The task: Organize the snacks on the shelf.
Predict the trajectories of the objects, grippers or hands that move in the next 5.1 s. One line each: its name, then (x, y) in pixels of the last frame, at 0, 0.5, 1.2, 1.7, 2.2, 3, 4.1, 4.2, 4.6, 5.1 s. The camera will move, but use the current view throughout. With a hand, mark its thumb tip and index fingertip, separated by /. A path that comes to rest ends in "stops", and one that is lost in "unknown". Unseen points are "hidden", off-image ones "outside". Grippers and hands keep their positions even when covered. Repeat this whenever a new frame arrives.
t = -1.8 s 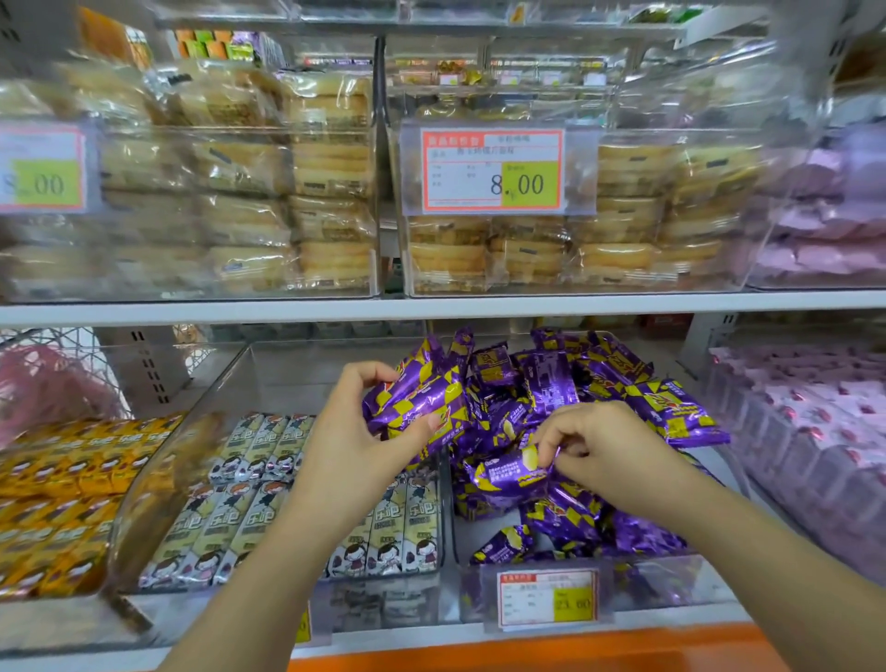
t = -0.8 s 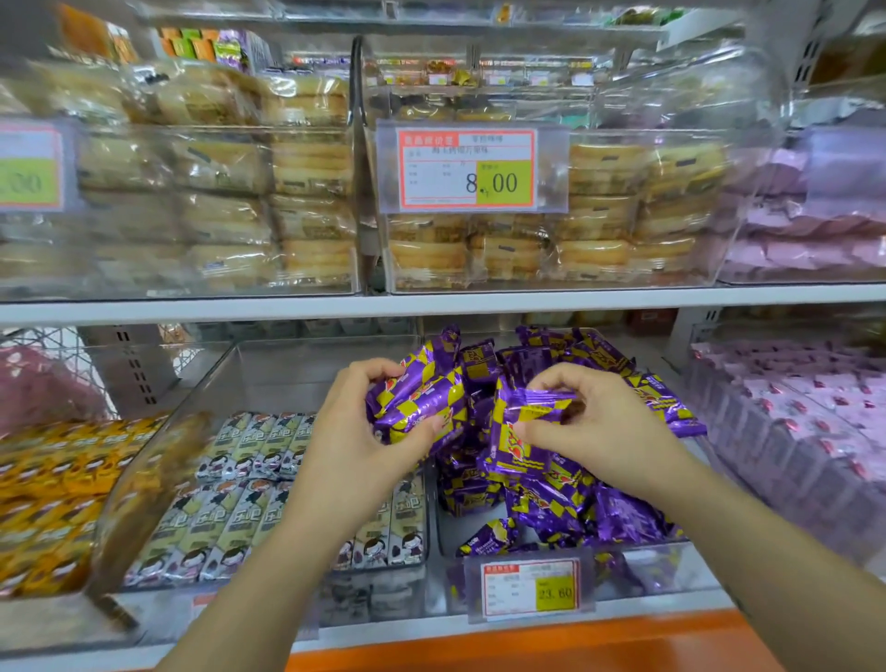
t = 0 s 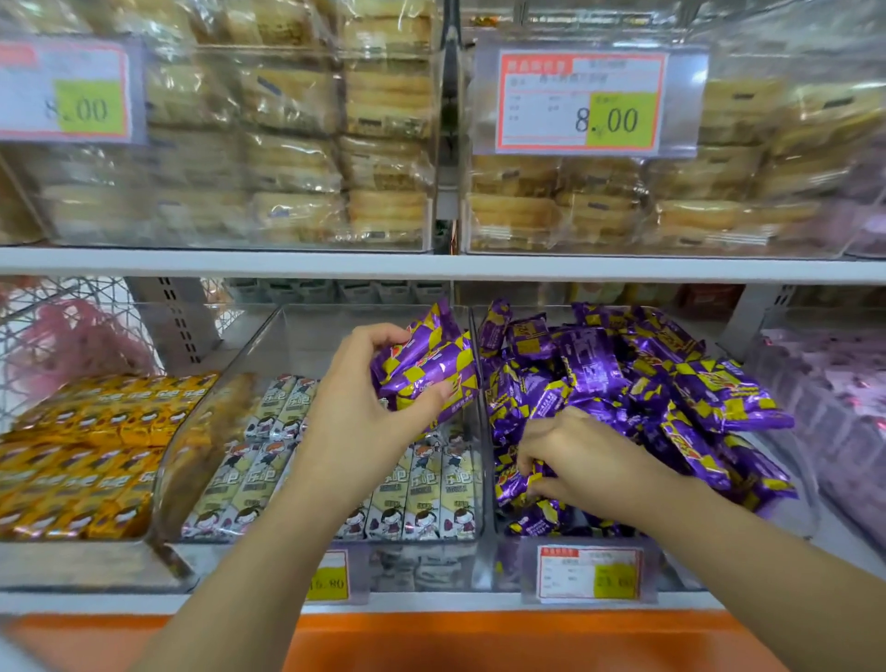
bunch of purple and yellow snack packets: (426, 364) (431, 369) (434, 370) (441, 371) (439, 368) (460, 383) (501, 391) (493, 383) (462, 356) (455, 361)
purple and yellow snack packet: (534, 521) (534, 521) (534, 521) (544, 516) (531, 510) (548, 486) (567, 506) (566, 505) (548, 509) (548, 509)
purple and yellow snack packet: (591, 360) (591, 360) (591, 360) (591, 360) (591, 360) (591, 360) (591, 360) (591, 360) (580, 327) (547, 323)
left hand: (448, 386)/(418, 342) (452, 389)/(424, 347) (453, 389)/(425, 350) (463, 390)/(433, 348) (459, 390)/(433, 351) (474, 409)/(451, 358) (511, 419)/(491, 368) (502, 409)/(482, 360) (475, 379)/(448, 334) (472, 384)/(441, 335)
right hand: (513, 475)/(510, 458) (526, 504)/(500, 474) (516, 414)/(497, 368) (545, 528)/(512, 505) (519, 526)/(500, 490) (554, 475)/(537, 447) (533, 496)/(515, 438) (530, 495)/(508, 449) (581, 345)/(579, 332) (556, 370)/(538, 347)

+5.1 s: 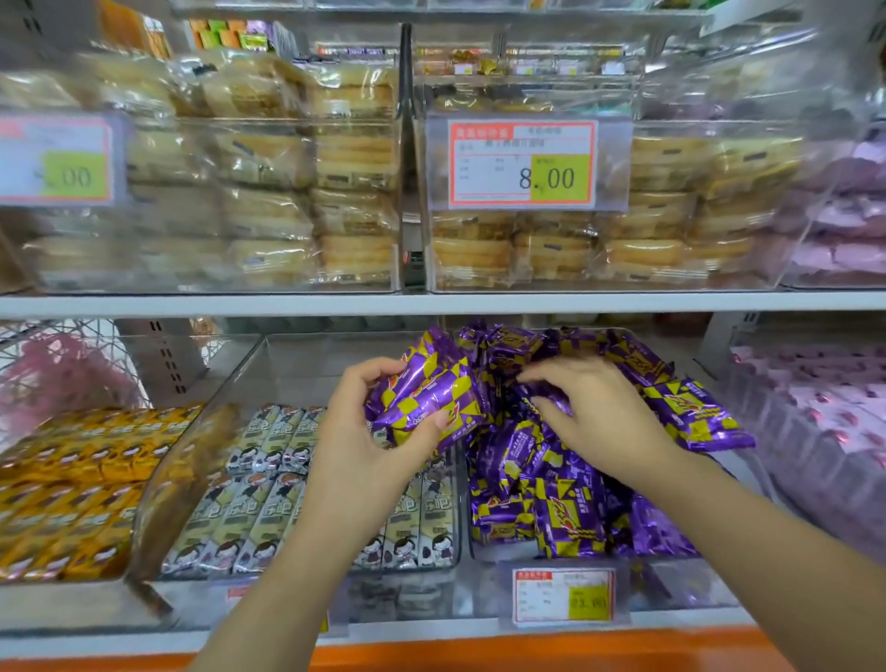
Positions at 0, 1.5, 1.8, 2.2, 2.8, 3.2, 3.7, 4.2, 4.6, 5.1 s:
bunch of purple and yellow snack packets: (428, 392) (423, 399) (434, 402) (438, 405) (437, 405) (435, 407) (432, 405) (439, 408) (515, 455) (551, 498)
purple and yellow snack packet: (568, 513) (568, 513) (563, 528) (557, 548) (541, 548) (532, 518) (515, 537) (510, 539) (536, 545) hidden
left hand: (445, 413)/(413, 368) (441, 423)/(411, 380) (450, 428)/(421, 385) (455, 431)/(428, 387) (455, 433)/(423, 387) (452, 433)/(421, 386) (450, 429)/(420, 385) (454, 435)/(425, 389) (537, 493)/(528, 426) (581, 545)/(563, 474)
right hand: (530, 395)/(512, 373) (529, 522)/(531, 518) (524, 534)/(577, 540) (512, 527)/(556, 554) (534, 537)/(520, 523) (548, 523)/(508, 467) (542, 539)/(513, 516) (530, 509)/(525, 530) (577, 457)/(549, 421) (567, 494)/(556, 448)

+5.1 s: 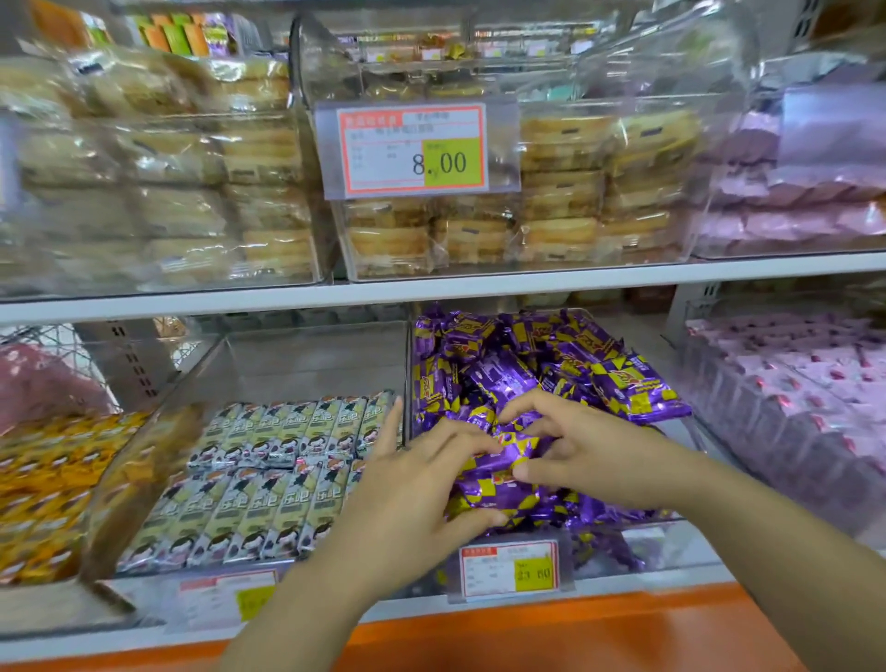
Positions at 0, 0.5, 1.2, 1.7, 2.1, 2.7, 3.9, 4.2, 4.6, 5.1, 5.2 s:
bunch of purple and yellow snack packets: (494, 475) (472, 508) (471, 506) (475, 508) (476, 510) (475, 507) stops
purple and yellow snack packet: hidden (461, 434) (464, 417) (475, 415) (457, 457) (458, 464) stops
purple and yellow snack packet: hidden (498, 382) (498, 382) (498, 382) (498, 382) (494, 385) (488, 427) (482, 433) (465, 444) (456, 449) (451, 450)
left hand: (513, 517)/(500, 451) (445, 502)/(451, 496) (441, 503)/(458, 489) (442, 507)/(456, 494) (441, 507)/(456, 494) (449, 481)/(439, 479) (442, 439)/(470, 440) (444, 448)/(469, 439) (427, 444)/(461, 435) (428, 426)/(455, 409) (422, 408)/(448, 388)
right hand: (505, 470)/(493, 427) (470, 492)/(448, 469) (470, 405)/(464, 382) (471, 398)/(465, 375) (446, 467)/(429, 446) (503, 391)/(470, 381) (506, 425)/(465, 391) (497, 442)/(456, 396) (493, 442)/(459, 432) (456, 460)/(442, 423) (452, 460)/(437, 422)

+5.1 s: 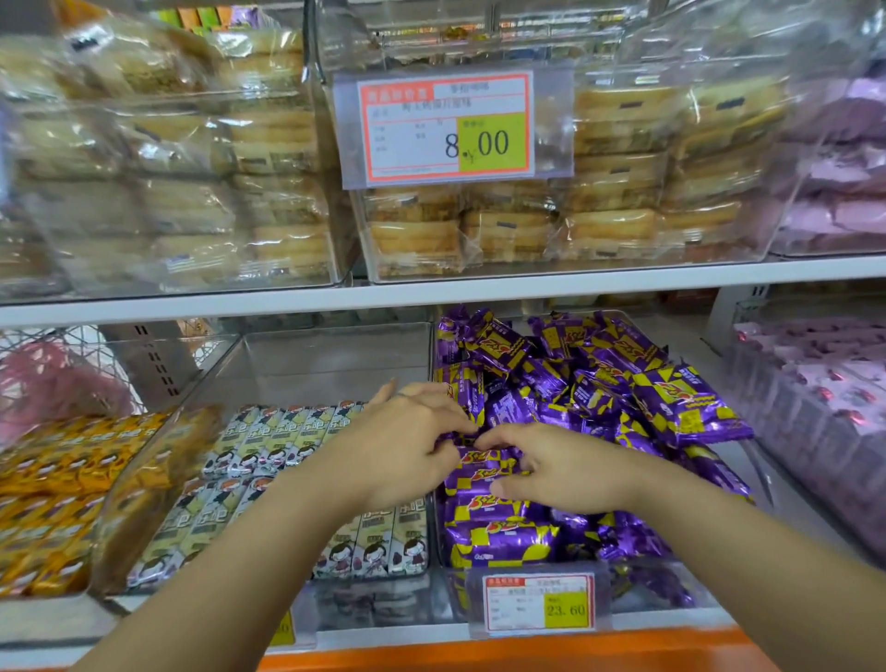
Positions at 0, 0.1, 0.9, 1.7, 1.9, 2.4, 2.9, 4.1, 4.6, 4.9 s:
purple and yellow snack packet: (464, 389) (464, 389) (480, 406) (463, 430) (471, 430) (475, 429) hidden hidden hidden hidden
purple and yellow snack packet: hidden hidden hidden (486, 386) (486, 386) (485, 396) (489, 416) (523, 403) (530, 398) (525, 389)
purple and yellow snack packet: (691, 405) (691, 405) (691, 405) (691, 405) (691, 405) (691, 405) (691, 405) (675, 394) (676, 385) (669, 384)
left hand: (455, 439)/(484, 419) (449, 419)/(476, 397) (407, 405)/(437, 379) (409, 408)/(437, 385) (420, 408)/(446, 389) (439, 405)/(465, 392) (525, 444)/(519, 370) (550, 451)/(526, 415) (555, 418)/(535, 370) (610, 495)/(606, 421)
right hand: (485, 476)/(469, 434) (481, 477)/(463, 433) (482, 418)/(467, 375) (484, 435)/(477, 428) (509, 417)/(480, 410) (516, 447)/(499, 390) (492, 380)/(495, 377) (655, 498)/(638, 443) (664, 418)/(632, 375) (681, 413)/(628, 378)

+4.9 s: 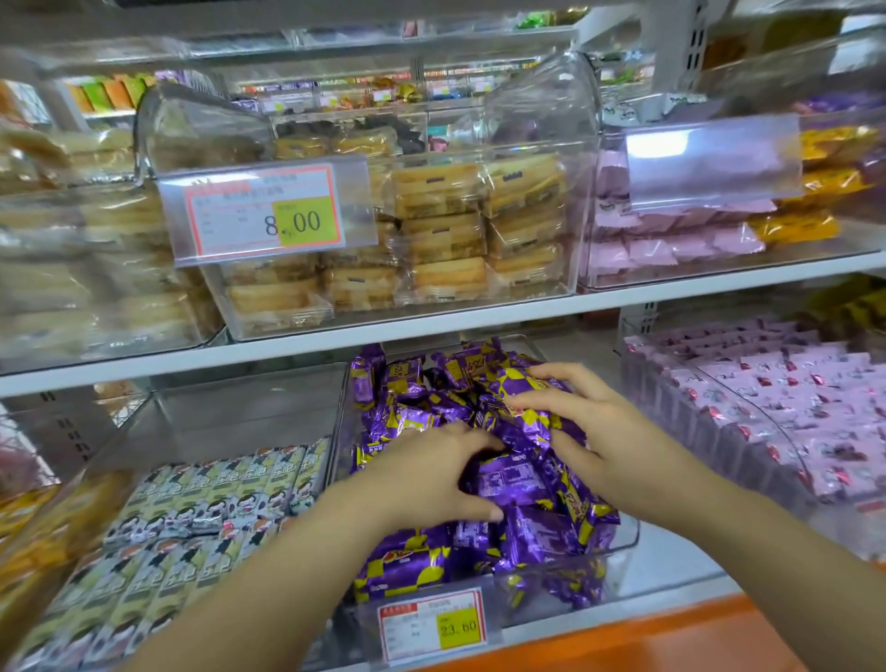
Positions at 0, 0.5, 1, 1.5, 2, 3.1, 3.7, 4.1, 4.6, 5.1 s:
purple and yellow snack packet: (509, 478) (393, 403) (381, 401) (381, 412) (381, 412) hidden hidden hidden hidden hidden
purple and yellow snack packet: (533, 403) (481, 392) hidden hidden hidden hidden hidden hidden hidden hidden
stack of purple and yellow snack packets: hidden hidden hidden hidden hidden (453, 415) (385, 405) (325, 401) (298, 404) (299, 403)
purple and yellow snack packet: hidden hidden hidden hidden hidden (537, 474) (498, 483) (440, 454) (386, 522) (386, 522)
purple and yellow snack packet: hidden hidden hidden hidden hidden hidden hidden hidden (464, 438) (379, 434)
left hand: (503, 511)/(502, 440) (410, 415)/(374, 373) (386, 421)/(351, 400) (483, 505)/(488, 485) (480, 511)/(506, 467) (458, 430)/(445, 378) (412, 412)/(403, 389) (335, 407)/(333, 382) (313, 417)/(309, 392) (310, 413)/(302, 395)
right hand: (551, 428)/(500, 402) (494, 409)/(444, 378) (422, 373)/(400, 337) (514, 522)/(478, 486) (529, 541)/(496, 489) (536, 370)/(534, 341) (484, 502)/(461, 450) (429, 480)/(428, 419) (488, 444)/(444, 407) (378, 458)/(376, 420)

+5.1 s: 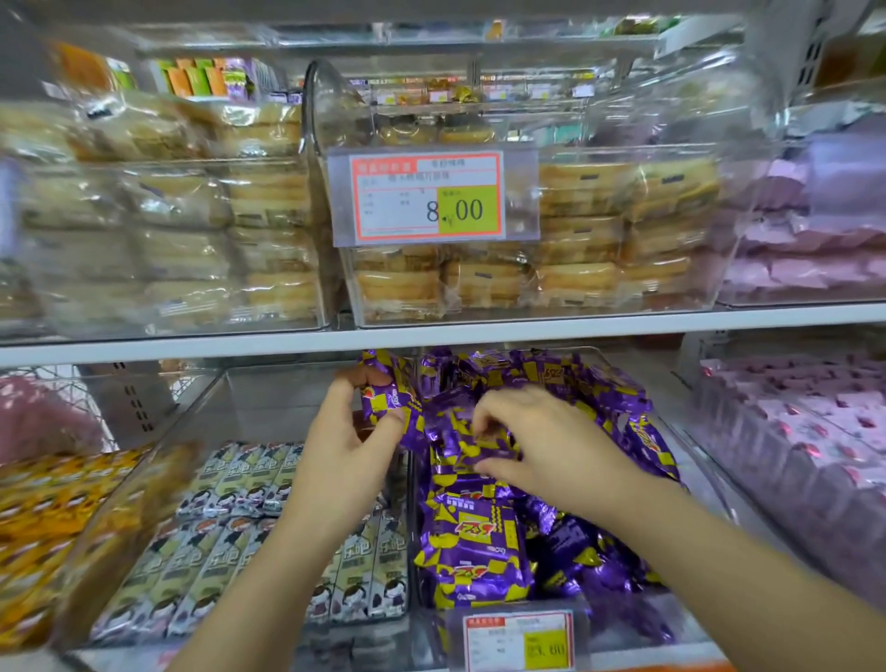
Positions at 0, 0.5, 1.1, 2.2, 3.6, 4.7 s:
stack of purple and yellow snack packets: (392, 395) (397, 395) (463, 396) (688, 473) (778, 472) (740, 505)
purple and yellow snack packet: hidden (546, 471) (617, 420) (693, 491) (775, 484) (744, 525)
purple and yellow snack packet: hidden hidden hidden hidden (598, 476) (663, 412)
left hand: (399, 406)/(398, 387) (422, 397)/(406, 392) (478, 403)/(474, 387) (697, 529)/(694, 392) (591, 453)/(585, 440) (633, 435)/(661, 406)
right hand: (463, 459)/(461, 420) (547, 497)/(512, 435) (654, 414)/(629, 402) (683, 526)/(663, 398) (763, 517)/(778, 449) (721, 571)/(725, 469)

